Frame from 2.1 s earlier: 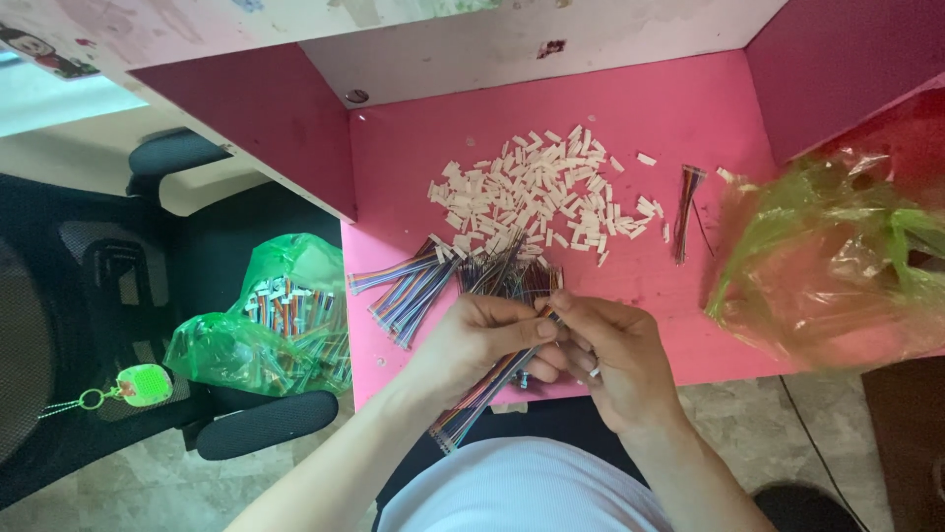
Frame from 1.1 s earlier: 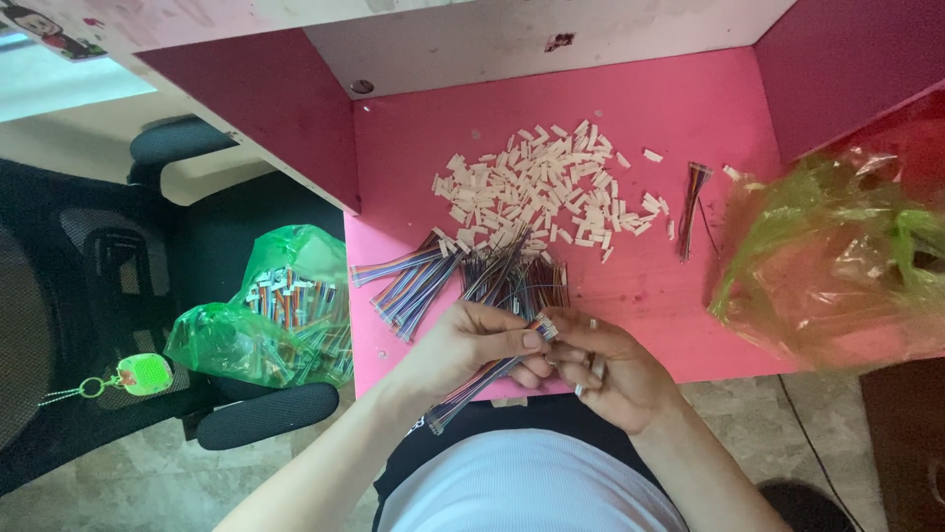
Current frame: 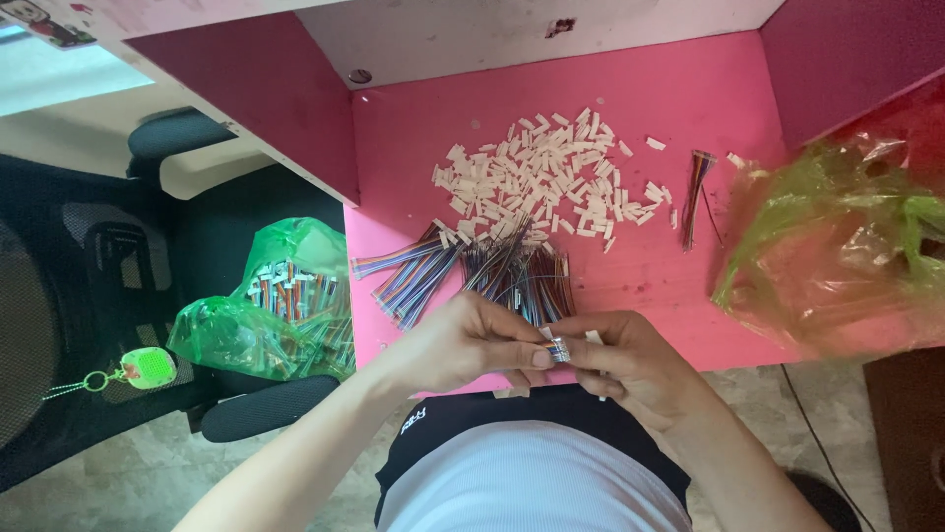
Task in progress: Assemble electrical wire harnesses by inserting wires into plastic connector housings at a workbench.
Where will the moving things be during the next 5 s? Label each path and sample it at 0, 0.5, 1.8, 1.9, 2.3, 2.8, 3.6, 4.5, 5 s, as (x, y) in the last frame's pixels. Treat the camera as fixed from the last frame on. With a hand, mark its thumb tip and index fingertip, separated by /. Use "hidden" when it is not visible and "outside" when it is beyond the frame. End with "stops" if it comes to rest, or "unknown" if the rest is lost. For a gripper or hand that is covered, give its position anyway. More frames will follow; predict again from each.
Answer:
multicolored ribbon wire: (476, 371) (467, 368) (461, 363) (465, 357) (495, 336) (493, 327) hidden hidden hidden
multicolored ribbon wire: hidden hidden hidden hidden hidden hidden (516, 279) (531, 289) (528, 358)
white connector housing: (592, 337) (561, 340) (552, 317) (549, 322) (557, 319) (541, 312) hidden hidden hidden
handful of white connector housings: (605, 377) (614, 367) (599, 324) (596, 330) (604, 325) (585, 318) hidden hidden hidden
left hand: (542, 357)/(549, 363) (533, 354)/(533, 368) (537, 332)/(540, 348) (529, 333)/(523, 358) (552, 332)/(535, 358) (526, 327)/(524, 338) (494, 327)/(482, 322) (536, 267)/(556, 276) (558, 298)/(571, 301)
right hand: (564, 346)/(545, 337) (578, 334)/(551, 331) (560, 329)/(553, 320) (559, 332)/(552, 320) (565, 323)/(556, 315) (555, 317)/(547, 310) (517, 315)/(512, 342) (547, 353)/(541, 367) (584, 321)/(567, 335)

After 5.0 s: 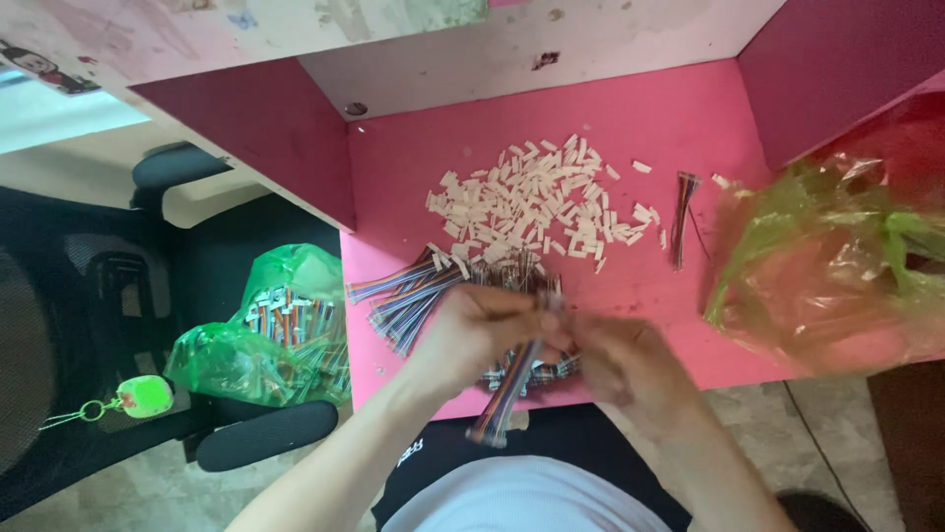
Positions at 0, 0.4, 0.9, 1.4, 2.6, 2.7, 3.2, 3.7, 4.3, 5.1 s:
multicolored ribbon wire: (517, 372) (514, 379) (512, 382) (508, 384) (499, 391) (495, 393) (490, 384) (479, 377) (476, 390) (462, 379)
white connector housing: hidden hidden hidden hidden hidden hidden hidden (554, 325) (551, 334) (547, 347)
handful of white connector housings: hidden hidden hidden hidden (588, 365) (588, 364) (584, 361) (581, 358) (590, 367) (603, 379)
left hand: (545, 313)/(558, 315) (558, 337)/(567, 343) (551, 338)/(560, 343) (542, 331)/(553, 339) (534, 336)/(547, 340) (538, 338)/(551, 341) (532, 331)/(545, 340) (517, 342)/(529, 347) (529, 361)/(539, 373) (526, 361)/(529, 375)
right hand: (573, 335)/(557, 349) (572, 300)/(559, 319) (578, 306)/(554, 312) (572, 304)/(547, 312) (567, 307)/(542, 344) (553, 308)/(537, 337) (549, 311)/(527, 314) (571, 327)/(543, 318) (549, 338)/(529, 338) (566, 343)/(543, 340)

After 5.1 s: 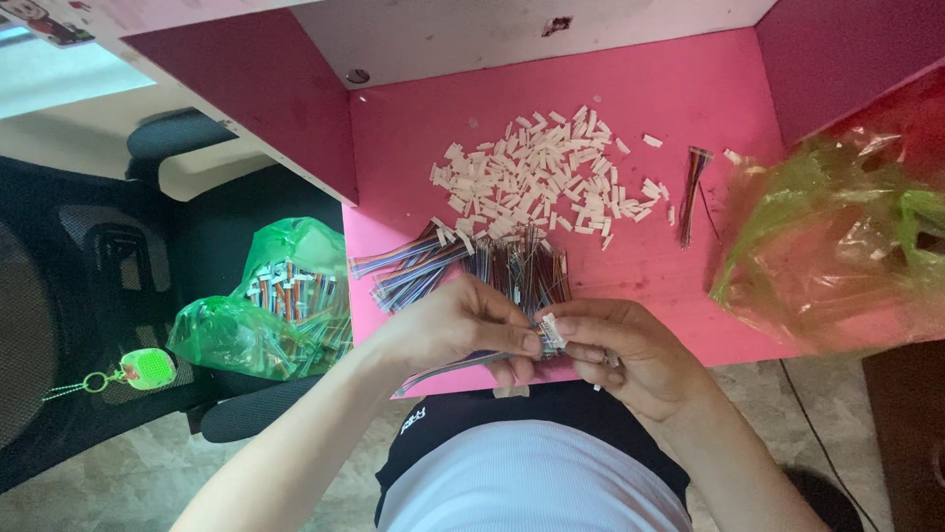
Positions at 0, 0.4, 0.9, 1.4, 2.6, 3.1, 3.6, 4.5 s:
handful of white connector housings: (610, 362) (612, 361) (616, 361) (619, 364) (624, 366) (606, 331) (602, 331) (606, 320)
left hand: (533, 343)/(536, 357) (534, 342)/(533, 356) (534, 342)/(533, 356) (535, 341)/(532, 353) (543, 344)/(538, 358) (550, 336)/(538, 354) (540, 340)/(533, 361) (532, 326)/(529, 332)
right hand: (573, 325)/(549, 322) (575, 325)/(550, 322) (575, 326)/(548, 322) (569, 327)/(550, 321) (575, 326)/(556, 321) (560, 326)/(551, 315) (555, 332)/(546, 324) (569, 319)/(555, 319)

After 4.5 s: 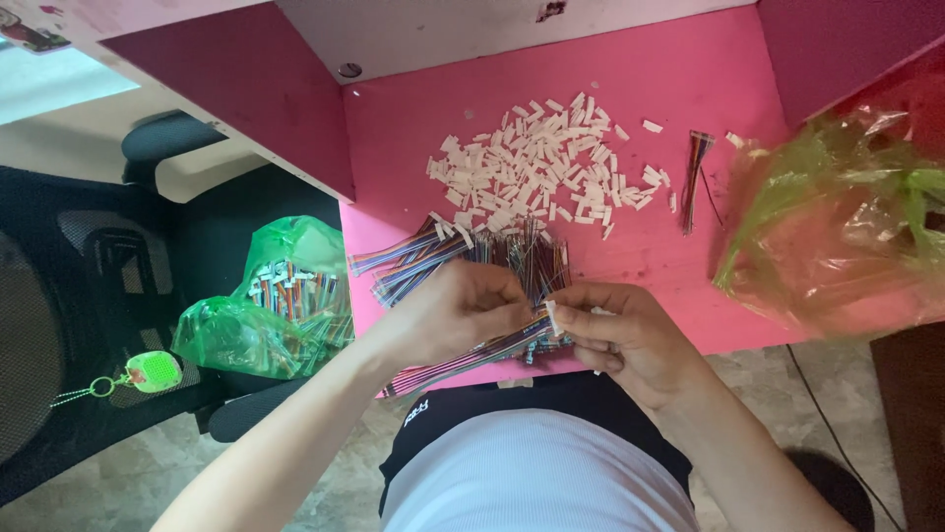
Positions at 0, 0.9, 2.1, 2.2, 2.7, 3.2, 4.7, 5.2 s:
multicolored ribbon wire: (470, 359) (475, 347) (485, 348) (481, 350) (483, 324) (405, 251) hidden hidden
multicolored ribbon wire: hidden hidden hidden hidden hidden hidden (493, 292) (478, 360)
white connector housing: (552, 313) (555, 309) (540, 304) (537, 308) (532, 298) (417, 206) hidden hidden
handful of white connector housings: (602, 312) (608, 312) (590, 314) (588, 315) (582, 306) (622, 315) hidden hidden
left hand: (526, 320)/(524, 326) (529, 311)/(524, 320) (531, 319)/(525, 340) (523, 315)/(526, 336) (519, 311)/(512, 314) (473, 329)/(471, 283) (470, 234)/(491, 226) (535, 306)/(537, 314)
right hand: (564, 311)/(551, 312) (562, 312)/(553, 306) (550, 307)/(542, 308) (551, 310)/(541, 310) (541, 301)/(533, 300) (609, 264)/(598, 276) (526, 353)/(510, 362) (558, 276)/(541, 300)

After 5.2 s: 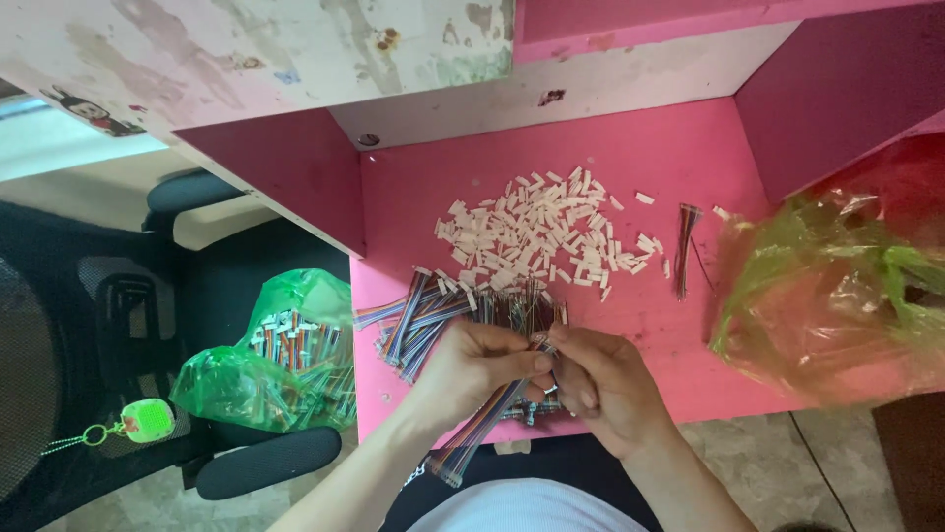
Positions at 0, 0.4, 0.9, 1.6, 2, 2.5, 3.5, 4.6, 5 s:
multicolored ribbon wire: (489, 414) (491, 416) (477, 402) (480, 415) (479, 415) (462, 393) (482, 385) (494, 388) (503, 363)
white connector housing: hidden hidden (555, 358) (552, 363) (551, 367) (549, 381) (551, 359) (552, 360) (546, 348)
handful of white connector housings: hidden hidden (563, 383) (572, 418) (576, 427) (599, 418) (598, 371) (594, 366) (589, 358)
left hand: (544, 362)/(545, 369) (539, 358)/(550, 364) (521, 356)/(533, 363) (533, 383)/(541, 391) (534, 377)/(544, 386) (526, 389)/(524, 400) (542, 377)/(533, 389) (538, 363)/(530, 386) (533, 370)/(511, 378)
right hand: (565, 333)/(548, 356) (565, 332)/(549, 357) (583, 343)/(550, 333) (561, 372)/(538, 368) (562, 383)/(537, 364) (567, 379)/(548, 373) (557, 368)/(554, 360) (553, 368)/(547, 358) (553, 358)/(547, 348)

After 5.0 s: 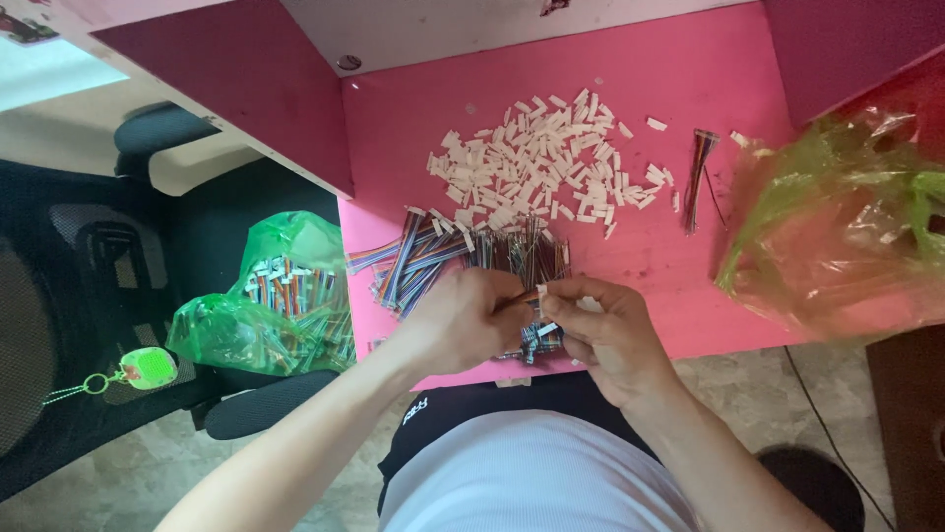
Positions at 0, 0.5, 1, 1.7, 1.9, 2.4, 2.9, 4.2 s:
multicolored ribbon wire: (495, 310) (411, 250) (400, 251) stops
multicolored ribbon wire: hidden hidden hidden (499, 291) (499, 284) (508, 286) (501, 355) (493, 361)
white connector housing: (542, 294) (414, 212) stops
handful of white connector housings: (589, 304) hidden hidden hidden hidden (568, 342) hidden hidden
left hand: (528, 317)/(505, 326) (436, 250)/(423, 235) (492, 352)/(477, 327) (486, 330)/(477, 334) (499, 314)/(492, 321) (507, 267)/(529, 273) (553, 307)/(555, 313) (543, 311)/(550, 318)
right hand: (551, 305)/(545, 295) (551, 340)/(552, 322) (559, 317)/(561, 319) (513, 323)/(505, 335) (521, 325)/(525, 340) (528, 346)/(545, 363) (576, 266)/(570, 304) (580, 292)/(567, 311)

